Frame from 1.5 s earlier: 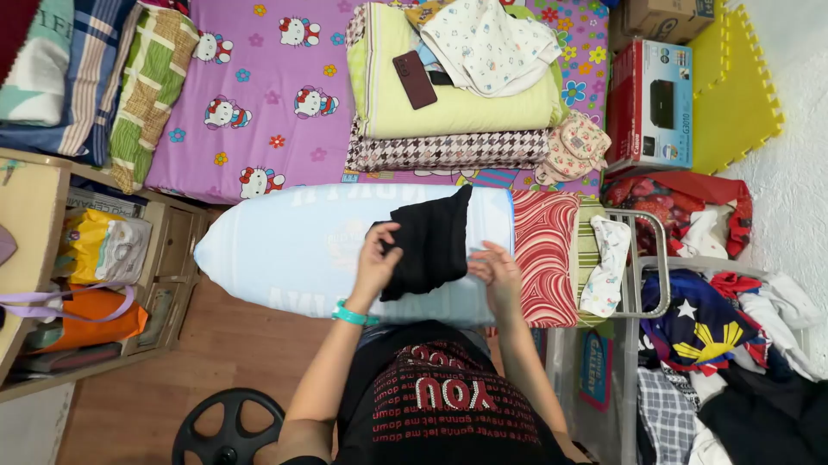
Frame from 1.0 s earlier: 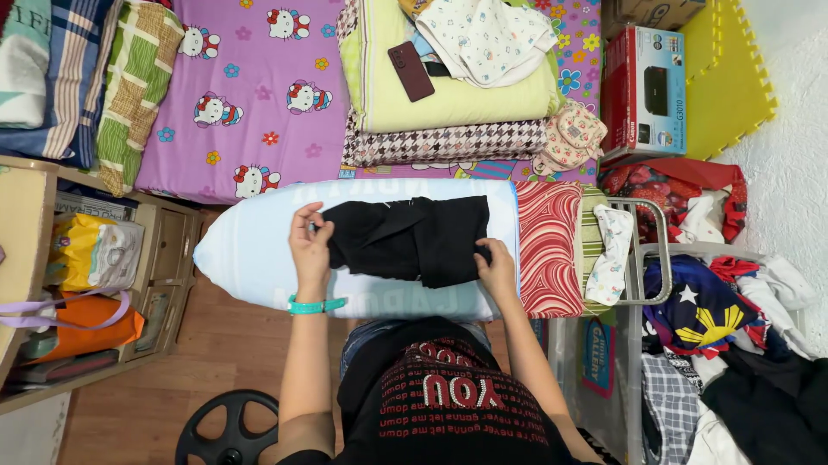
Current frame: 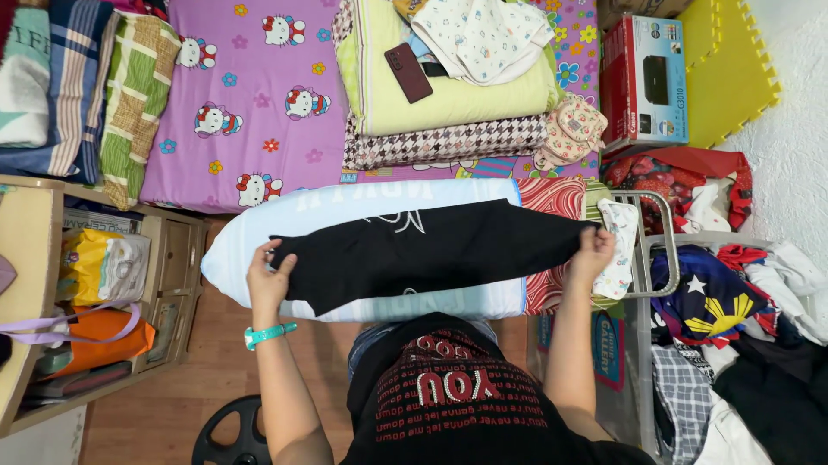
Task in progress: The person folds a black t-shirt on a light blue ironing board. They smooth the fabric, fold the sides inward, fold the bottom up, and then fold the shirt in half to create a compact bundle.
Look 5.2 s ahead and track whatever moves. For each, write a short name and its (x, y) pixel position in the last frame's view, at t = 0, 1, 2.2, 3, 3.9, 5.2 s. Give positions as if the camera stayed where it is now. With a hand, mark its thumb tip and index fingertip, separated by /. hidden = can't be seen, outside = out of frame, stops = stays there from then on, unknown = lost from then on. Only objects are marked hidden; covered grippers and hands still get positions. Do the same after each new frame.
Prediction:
black t-shirt: (424, 252) (430, 248) (428, 229) (429, 207) (424, 186) (439, 246)
left hand: (294, 259)/(278, 245) (334, 262)/(326, 253) (293, 251)/(286, 249) (303, 247)/(301, 215) (254, 226)/(247, 223) (305, 322)/(293, 321)
right hand: (589, 224)/(597, 228) (533, 253)/(539, 254) (542, 208)/(550, 197) (574, 228)/(581, 227) (631, 228)/(632, 224) (574, 306)/(564, 293)

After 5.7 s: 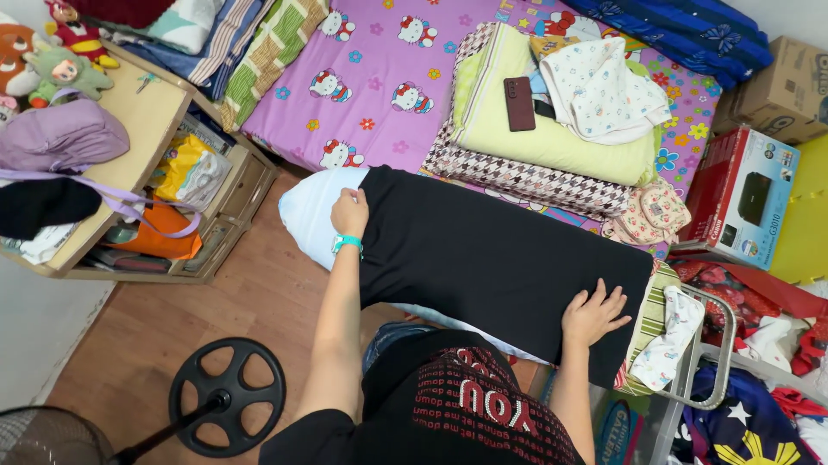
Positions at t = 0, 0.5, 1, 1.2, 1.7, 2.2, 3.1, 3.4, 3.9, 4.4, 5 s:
black t-shirt: (498, 265) (491, 267) (487, 267) (487, 272) (477, 276) (477, 266) (474, 272) (474, 266) (457, 270) stops
left hand: (360, 189)/(354, 195) (366, 189)/(355, 191) (358, 170)/(348, 177) (364, 165)/(357, 169) (356, 186)/(336, 177) (330, 241)/(323, 251) (331, 205)/(325, 211) (340, 236)/(326, 239) (314, 259)/(309, 259) (314, 281)/(305, 282) (449, 254)/(449, 226)
right hand: (584, 288)/(605, 277) (580, 291)/(598, 280) (579, 294)/(597, 283) (576, 296)/(593, 286) (575, 301)/(591, 291) (583, 293)/(604, 282) (581, 301)/(604, 288) (584, 328)/(608, 320) (623, 356)/(622, 362) (613, 364)/(618, 372) (517, 260)/(534, 239)

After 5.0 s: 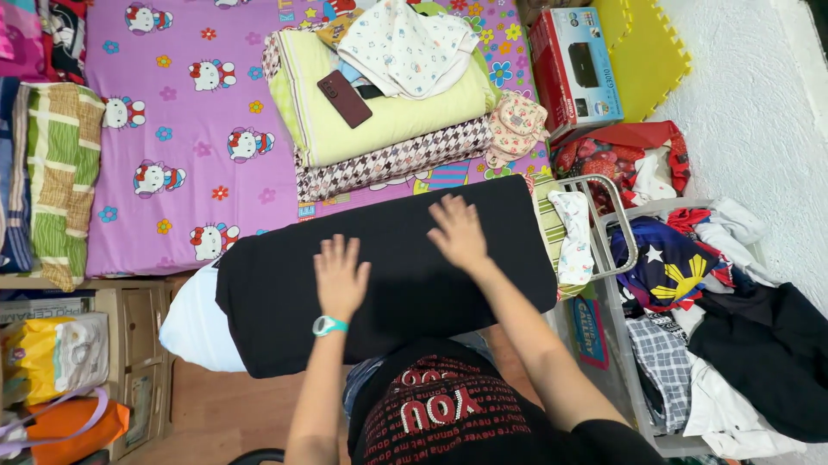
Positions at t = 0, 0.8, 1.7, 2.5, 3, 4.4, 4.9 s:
black t-shirt: (388, 275) (395, 272) (398, 267) (402, 266) (410, 266) (441, 259) (422, 260)
left hand: (367, 266)/(352, 240) (244, 250)/(239, 254) (481, 264)/(483, 231) (558, 231)/(553, 196) (577, 299)/(573, 259) (495, 256)/(478, 235) (284, 303)/(261, 286)
right hand: (431, 235)/(435, 208) (526, 166)/(537, 164) (536, 279)/(554, 260) (559, 309)/(560, 298) (590, 272)/(574, 267) (532, 231)/(537, 201) (505, 291)/(505, 261)

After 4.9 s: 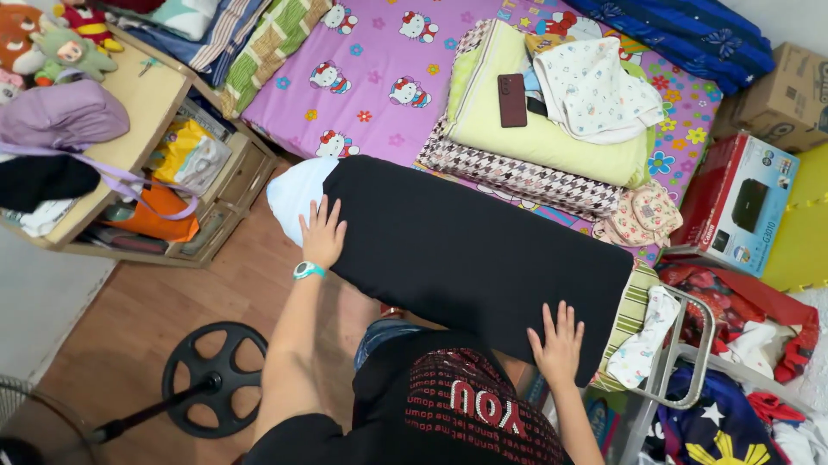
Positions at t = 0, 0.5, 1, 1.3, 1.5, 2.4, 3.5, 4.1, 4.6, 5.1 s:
black t-shirt: (474, 258) (438, 263) (440, 236) (446, 231) (446, 226) (446, 236) (445, 240) (445, 237) (445, 249) (443, 250)
left hand: (345, 224)/(338, 200) (293, 269)/(306, 247) (323, 188)/(323, 197) (328, 206)/(307, 206) (327, 202)/(311, 203) (316, 204)/(305, 207) (388, 205)/(385, 202) (389, 237)/(395, 213) (308, 222)/(293, 213) (407, 236)/(412, 221)
right hand: (529, 331)/(545, 305) (535, 375)/(540, 349) (575, 288)/(572, 291) (558, 301)/(578, 287) (579, 283)/(585, 280) (592, 299)/(614, 291) (435, 230)/(438, 216) (400, 253)/(403, 225) (556, 291)/(570, 277) (589, 297)/(592, 295)

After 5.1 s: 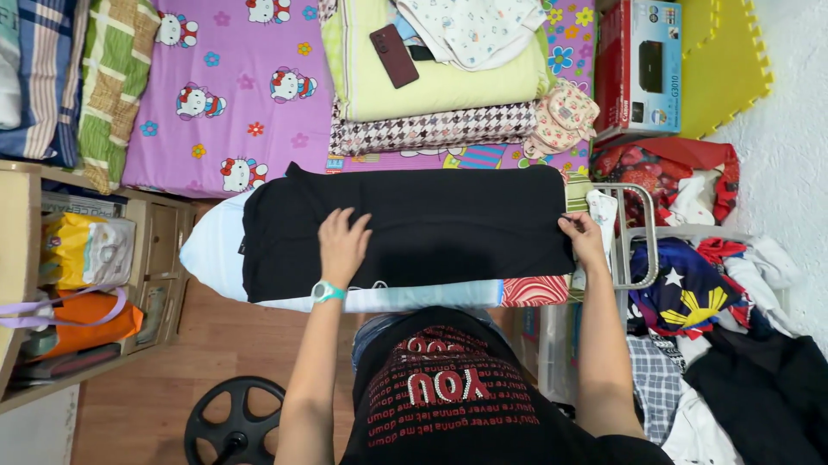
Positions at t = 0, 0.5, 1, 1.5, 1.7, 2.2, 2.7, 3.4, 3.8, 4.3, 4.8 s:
black t-shirt: (409, 230) (421, 225) (416, 226) (424, 224) (423, 213) (429, 212) (415, 220) (398, 229) stops
left hand: (367, 233)/(366, 216) (389, 210)/(385, 198) (522, 246)/(532, 220) (538, 266)/(541, 217) (511, 263)/(507, 223) (309, 247)/(284, 231) (258, 257)/(240, 249) (291, 194)/(289, 187) (265, 237)/(272, 236) (287, 257)/(280, 228) (295, 268)/(286, 240)
right hand: (559, 217)/(561, 214) (572, 194)/(575, 191) (578, 243)/(592, 227) (533, 239)/(546, 213) (521, 237)/(533, 211) (525, 233)/(533, 208) (511, 234)/(520, 213) (360, 185)/(353, 194) (374, 232)/(366, 238) (360, 259)/(356, 245) (363, 263)/(357, 244)

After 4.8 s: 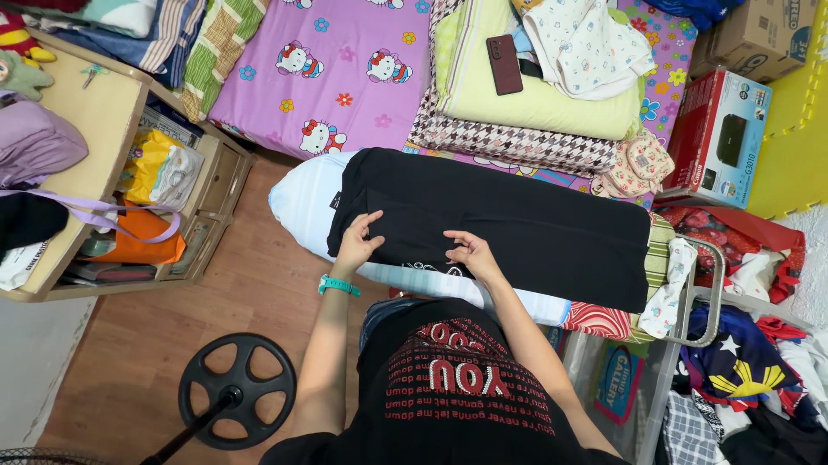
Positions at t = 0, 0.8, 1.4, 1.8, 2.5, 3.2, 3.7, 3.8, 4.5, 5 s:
black t-shirt: (492, 230) (498, 230) (501, 230) (522, 224) (531, 222) (540, 218) (543, 215) (546, 212) (543, 213) (529, 220)
left hand: (384, 242)/(383, 212) (428, 241)/(423, 217) (395, 238)/(372, 214) (376, 232)/(360, 226) (620, 270)/(633, 243) (663, 277)/(669, 240) (672, 280)/(679, 244) (669, 279)/(679, 243) (511, 275)/(510, 245) (375, 212)/(353, 204)
right hand: (449, 253)/(446, 234) (454, 258)/(466, 231) (646, 259)/(666, 248) (667, 278)/(671, 286) (672, 291)/(682, 294) (674, 235)/(685, 228) (683, 235)/(699, 223) (685, 248)/(711, 232) (657, 247)/(685, 232) (612, 241)/(631, 222)

